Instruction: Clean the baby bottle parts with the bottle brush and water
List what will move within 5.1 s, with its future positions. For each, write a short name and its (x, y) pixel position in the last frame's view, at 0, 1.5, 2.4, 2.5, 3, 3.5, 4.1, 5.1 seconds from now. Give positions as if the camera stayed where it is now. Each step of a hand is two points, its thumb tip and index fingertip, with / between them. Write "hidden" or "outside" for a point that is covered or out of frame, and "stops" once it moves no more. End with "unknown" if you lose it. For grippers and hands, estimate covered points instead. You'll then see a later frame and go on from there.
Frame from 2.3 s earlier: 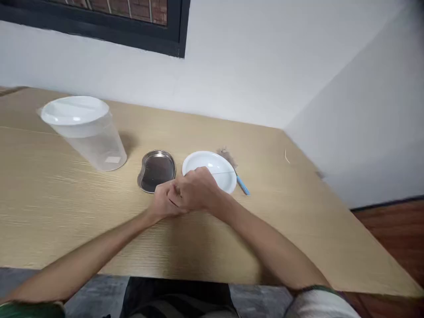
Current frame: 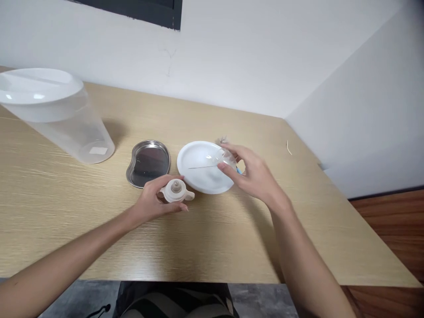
white screw collar ring: (176, 190) (176, 190) (177, 192) (176, 191) (176, 191) (185, 170) (190, 175) (185, 169)
clear silicone nipple: (176, 186) (176, 186) (179, 188) (178, 187) (177, 187) (191, 165) hidden hidden
left hand: (187, 208)/(183, 182) (185, 201)/(182, 186) (185, 201)/(181, 190) (185, 200)/(178, 192) (183, 206)/(178, 182) (186, 206)/(178, 178) (174, 186)/(177, 185) (171, 184)/(174, 185)
right hand: (221, 163)/(221, 148) (181, 186)/(193, 178) (172, 205)/(166, 178) (165, 202)/(175, 182) (170, 203)/(177, 184) (183, 182)/(179, 168) (177, 171)/(192, 187) (183, 157)/(185, 178)

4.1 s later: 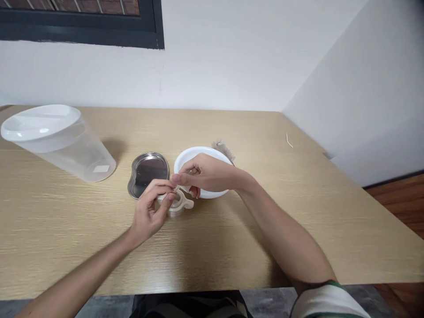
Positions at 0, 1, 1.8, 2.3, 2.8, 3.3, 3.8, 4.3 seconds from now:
white screw collar ring: (185, 184) (180, 178) (224, 152) (250, 151) (254, 155) (253, 156) (247, 158) (207, 158)
clear silicone nipple: hidden hidden (225, 152) (251, 152) (255, 157) (254, 157) (248, 159) (216, 159)
weighted straw with disc: (177, 186) (175, 183) (169, 187) (166, 163) (189, 156) (204, 159) (208, 164) hidden
left hand: (172, 195)/(175, 194) (169, 194)/(172, 194) (169, 192)/(170, 191) (168, 160)/(167, 162) (192, 153)/(185, 157) (206, 158)/(198, 160) (212, 154)/(206, 155) (212, 172)/(213, 155)
right hand: (169, 182)/(188, 195) (173, 168)/(181, 187) (225, 135)/(222, 155) (256, 136)/(247, 151) (262, 142)/(251, 156) (261, 143)/(250, 158) (255, 150)/(244, 157) (211, 170)/(221, 154)

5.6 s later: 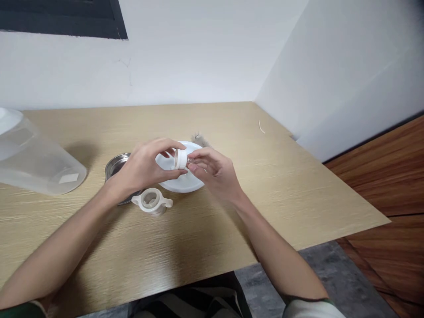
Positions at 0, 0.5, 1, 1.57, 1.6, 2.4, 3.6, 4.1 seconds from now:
white screw collar ring: (181, 159) (186, 159) (188, 160) (189, 160) (189, 161) (193, 161) (216, 146) (217, 148)
clear silicone nipple: (187, 160) (182, 159) (184, 158) (182, 160) (182, 161) (183, 159) (168, 165) (167, 164)
left hand: (186, 169)/(186, 156) (190, 176)/(185, 154) (187, 169)/(187, 150) (185, 166)/(186, 154) (185, 167)/(186, 154) (184, 167)/(182, 153) (170, 162)/(171, 159) (169, 158)/(168, 158)
right hand: (188, 167)/(189, 158) (191, 165)/(191, 159) (194, 160)/(192, 158) (193, 160)/(193, 161) (193, 160)/(193, 161) (193, 160)/(192, 153) (225, 140)/(215, 147) (227, 140)/(216, 146)

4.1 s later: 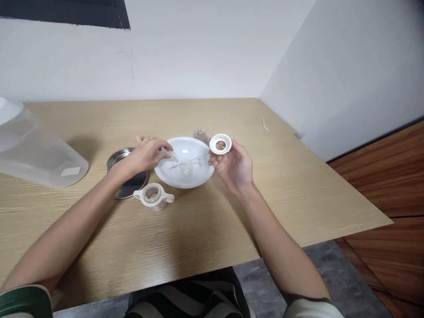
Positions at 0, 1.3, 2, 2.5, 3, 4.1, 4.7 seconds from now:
white screw collar ring: (221, 144) (238, 141) (237, 141) (237, 140) (236, 141) (227, 138) (228, 142)
left hand: (171, 154)/(170, 154) (162, 136)/(151, 148) (158, 135)/(167, 128) (158, 131)/(167, 131) (164, 132)/(168, 131) (169, 136)/(169, 125) (77, 137)/(115, 158)
right hand: (231, 136)/(219, 142) (254, 128)/(236, 141) (251, 129)/(237, 141) (247, 130)/(236, 140) (247, 130)/(237, 139) (237, 127)/(227, 136) (235, 134)/(227, 140)

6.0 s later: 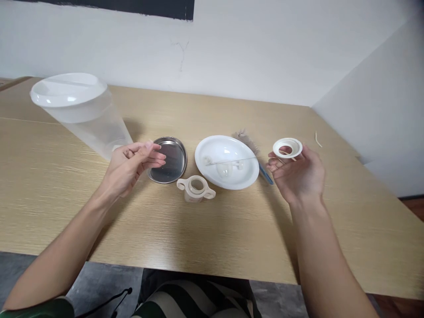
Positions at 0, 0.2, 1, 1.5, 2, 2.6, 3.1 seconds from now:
white screw collar ring: (287, 148) (288, 147) (289, 148) (289, 145) (229, 145) (222, 152) (220, 154)
left hand: (158, 142)/(160, 148) (160, 147)/(159, 149) (162, 148)/(159, 151) (151, 153)/(148, 158) (157, 149)/(156, 155) (156, 153)/(152, 163) unknown
right hand: (300, 143)/(290, 146) (299, 143)/(289, 146) (299, 143)/(291, 146) (301, 139)/(290, 144) (227, 147)/(227, 144) (220, 146)/(228, 151) (292, 132)/(285, 127)

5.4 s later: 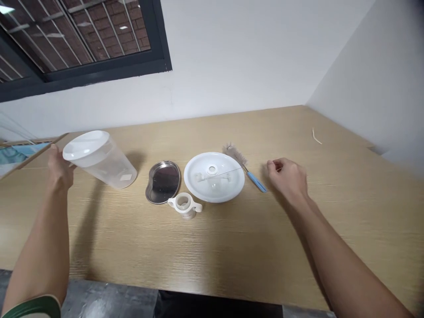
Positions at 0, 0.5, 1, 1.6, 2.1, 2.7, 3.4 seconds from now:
clear pitcher with white lid: (103, 160) (112, 166) (134, 183) (205, 205) (206, 199) (202, 192) (192, 199)

